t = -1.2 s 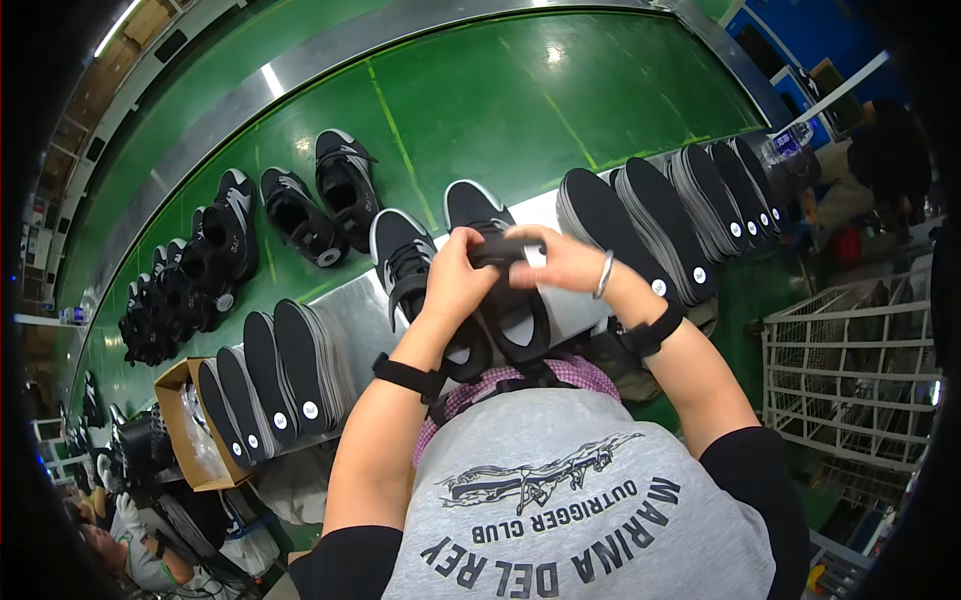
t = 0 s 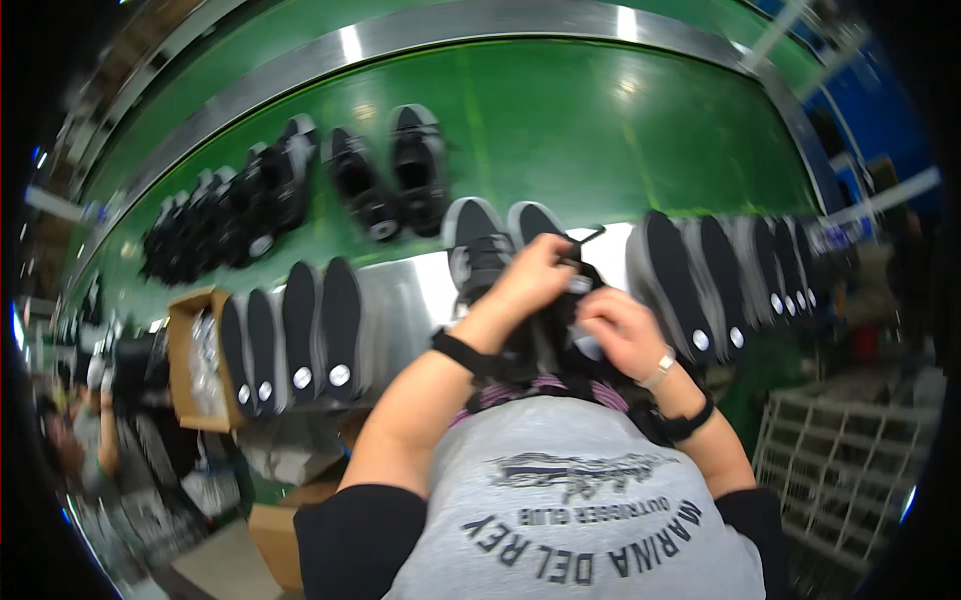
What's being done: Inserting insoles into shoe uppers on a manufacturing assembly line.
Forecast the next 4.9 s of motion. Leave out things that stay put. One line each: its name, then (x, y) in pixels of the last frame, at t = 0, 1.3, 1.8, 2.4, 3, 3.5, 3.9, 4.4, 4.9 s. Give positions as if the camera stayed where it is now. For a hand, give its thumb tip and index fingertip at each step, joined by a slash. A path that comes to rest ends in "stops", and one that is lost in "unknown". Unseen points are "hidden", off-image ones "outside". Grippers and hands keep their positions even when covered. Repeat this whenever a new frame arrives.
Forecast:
black and gray strap sneaker: (556, 282) (528, 298) (526, 294) (523, 292) (528, 296) (539, 295) (544, 299) (565, 276) (578, 255)
black insole with gray underside: (722, 282) (697, 280) (657, 288) (551, 318) (561, 324) (569, 328) (576, 330) (592, 305) (608, 294)
left hand: (575, 267)/(565, 250) (497, 330)/(485, 269) (548, 329)/(545, 277) (561, 289)/(549, 279) (563, 285)/(551, 279) (563, 282)/(551, 277) (564, 284)/(552, 276) (533, 304)/(518, 271) (496, 297)/(491, 271)
right hand: (590, 327)/(590, 323) (694, 306)/(715, 290) (675, 304)/(670, 313) (570, 344)/(578, 345) (576, 351)/(583, 345) (584, 352)/(585, 346) (591, 386)/(599, 365) (601, 356)/(608, 340) (651, 299)/(671, 287)

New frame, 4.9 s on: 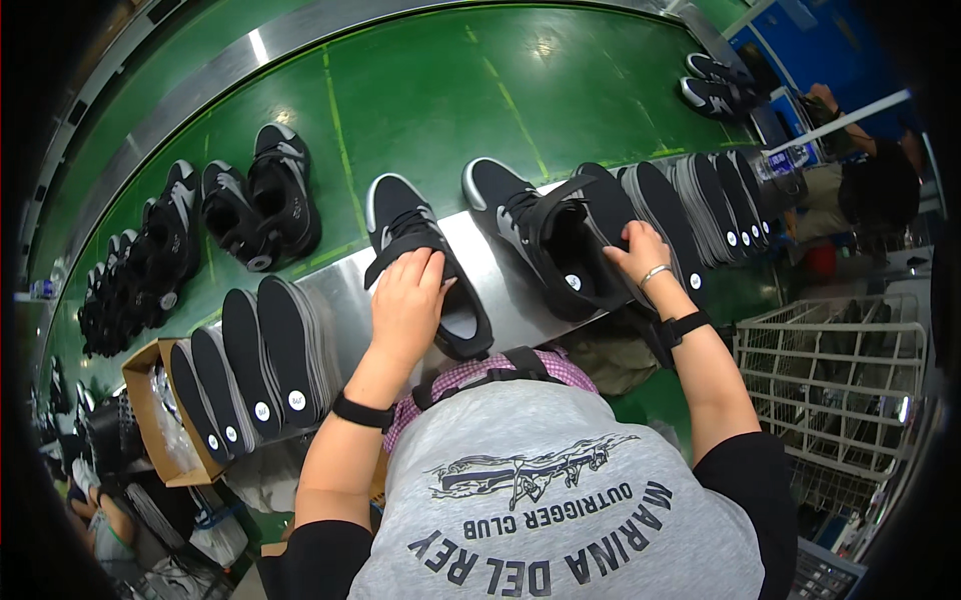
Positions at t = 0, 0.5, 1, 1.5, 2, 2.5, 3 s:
black and gray strap sneaker: (425, 264) (450, 266) (444, 264) (448, 263) (459, 262) stops
black insole with gray underside: (617, 225) (610, 205) (472, 278) (486, 279) (483, 277) stops
left hand: (447, 285)/(437, 258) (451, 241)/(446, 240) (451, 226)/(459, 235) (457, 226)/(461, 232) (464, 223)/(467, 229) (468, 222)/(470, 228) (461, 247)/(464, 245)
right hand: (609, 253)/(627, 237) (643, 235)/(653, 232) (487, 293)/(497, 285) (551, 310)/(546, 298) (512, 305)/(505, 296) (530, 310)/(528, 302) (526, 262)/(509, 248)

